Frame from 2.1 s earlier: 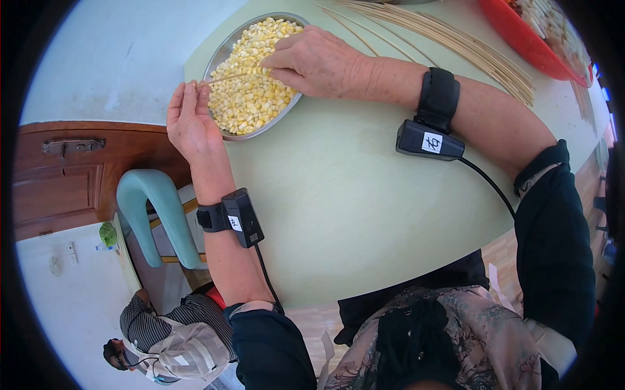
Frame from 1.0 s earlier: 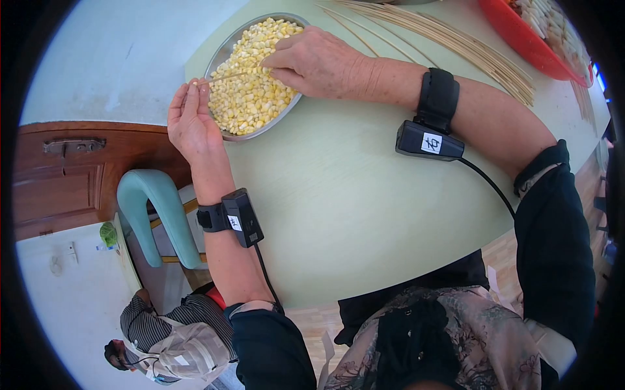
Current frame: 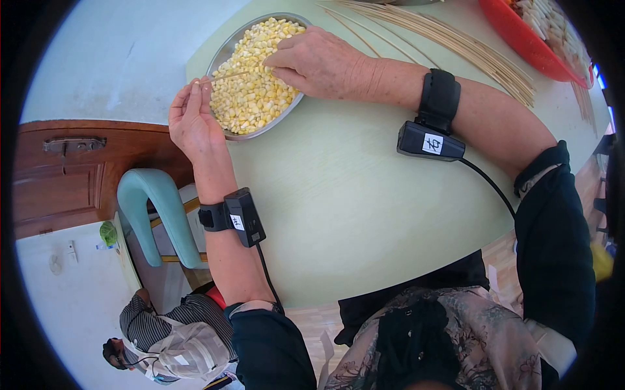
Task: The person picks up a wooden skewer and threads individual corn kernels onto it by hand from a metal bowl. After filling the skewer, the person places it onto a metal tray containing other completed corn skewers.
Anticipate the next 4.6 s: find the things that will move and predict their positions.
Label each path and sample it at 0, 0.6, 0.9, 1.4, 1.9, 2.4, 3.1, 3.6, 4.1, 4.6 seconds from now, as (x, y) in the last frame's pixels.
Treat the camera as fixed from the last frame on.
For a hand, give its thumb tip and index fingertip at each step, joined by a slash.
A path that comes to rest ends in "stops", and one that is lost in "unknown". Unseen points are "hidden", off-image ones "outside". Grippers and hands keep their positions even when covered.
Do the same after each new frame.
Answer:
yellow corn kernel: (197, 81) (198, 81) (198, 82) (199, 82) (196, 79) (198, 79) (200, 79) (241, 65) hidden hidden
left hand: (194, 87)/(189, 85) (196, 85)/(191, 87) (197, 86)/(191, 89) (197, 86)/(193, 87) (194, 82)/(190, 80) (192, 83)/(200, 78) (193, 83)/(199, 75) (230, 69)/(237, 62) (229, 81)/(226, 75) (249, 76)/(244, 76)

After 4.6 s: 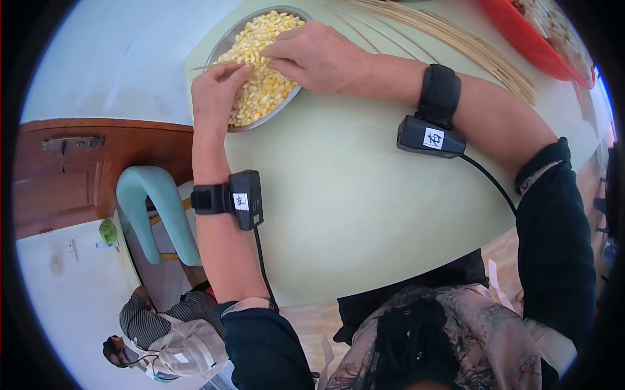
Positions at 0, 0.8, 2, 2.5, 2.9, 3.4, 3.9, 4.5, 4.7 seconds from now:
yellow corn kernel: (249, 66) (197, 69) (195, 71) (195, 72) (196, 71) (197, 71) (193, 70) (203, 69) (199, 67)
left hand: (248, 72)/(243, 72) (203, 71)/(197, 64) (196, 75)/(189, 72) (195, 74)/(189, 71) (194, 75)/(190, 71) (196, 75)/(193, 70) (193, 75)/(187, 72) (197, 75)/(201, 69) (193, 72)/(198, 68)

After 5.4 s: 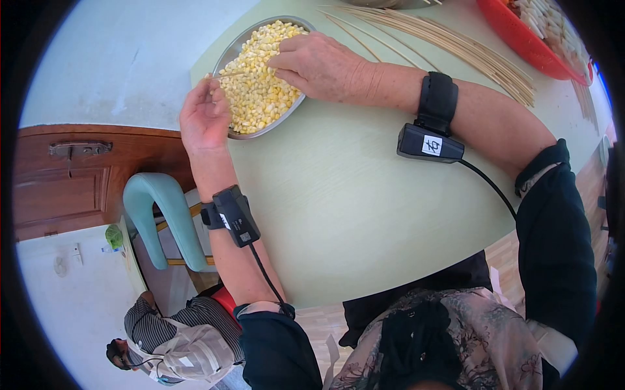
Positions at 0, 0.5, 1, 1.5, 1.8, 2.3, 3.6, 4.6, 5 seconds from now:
yellow corn kernel: (209, 76) (243, 70) hidden hidden hidden hidden hidden hidden hidden
yellow corn kernel: hidden hidden (233, 82) (207, 78) stops
left hand: (200, 83)/(207, 74) (236, 72)/(241, 69) (231, 81)/(236, 66) (204, 80)/(202, 70) stops

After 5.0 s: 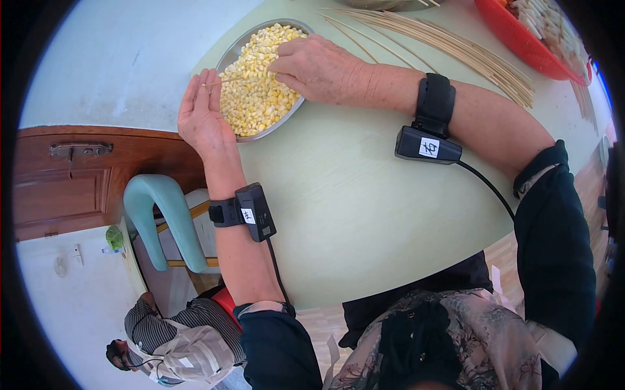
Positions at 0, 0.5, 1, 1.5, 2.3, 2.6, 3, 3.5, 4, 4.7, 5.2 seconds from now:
yellow corn kernel: (203, 84) (206, 84) (207, 83) (203, 80) (209, 78) (241, 67) hidden hidden hidden hidden hidden
left hand: (201, 84)/(197, 76) (203, 83)/(199, 75) (204, 83)/(202, 75) (197, 83)/(201, 79) (202, 79)/(208, 76) (225, 72)/(232, 69) (224, 72)/(230, 69) (250, 88)/(235, 76) (212, 84)/(210, 78) (206, 85)/(205, 77) (205, 85)/(205, 76)

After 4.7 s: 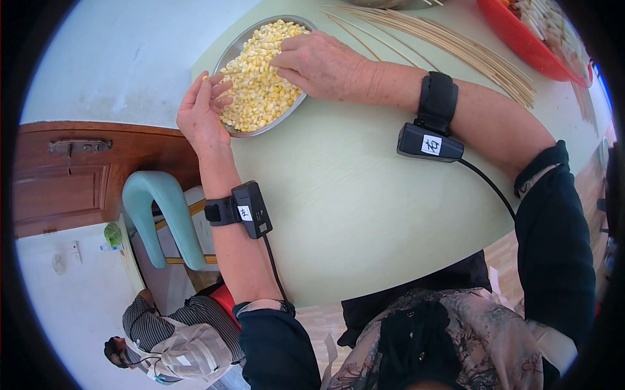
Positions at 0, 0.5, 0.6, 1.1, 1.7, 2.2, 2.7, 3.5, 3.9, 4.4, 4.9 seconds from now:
yellow corn kernel: (205, 77) (204, 76) (204, 76) (207, 75) (205, 75) (206, 75) (204, 74) (207, 76) (208, 76) (209, 76) (238, 70)
left hand: (206, 81)/(205, 73) (205, 80)/(205, 73) (205, 80)/(205, 72) (207, 80)/(207, 73) (207, 78)/(205, 72) (210, 78)/(207, 72) (206, 80)/(200, 74) (199, 80)/(206, 75) (203, 82)/(209, 73) (202, 81)/(209, 73) (228, 74)/(235, 66)

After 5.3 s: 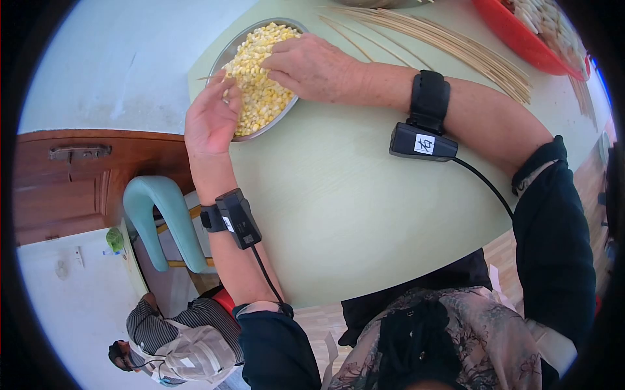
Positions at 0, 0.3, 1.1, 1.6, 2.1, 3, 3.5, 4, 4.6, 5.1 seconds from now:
yellow corn kernel: hidden (219, 82) (199, 81) (197, 83) (196, 85) (194, 86) (195, 86) (196, 86) (197, 83) hidden
left hand: (220, 86)/(226, 71) (219, 89)/(216, 71) (195, 83)/(199, 77) (195, 85)/(196, 78) (197, 85)/(196, 78) (195, 86)/(192, 81) (197, 85)/(195, 81) (199, 85)/(196, 80) (197, 87)/(195, 79) (200, 83)/(196, 74)

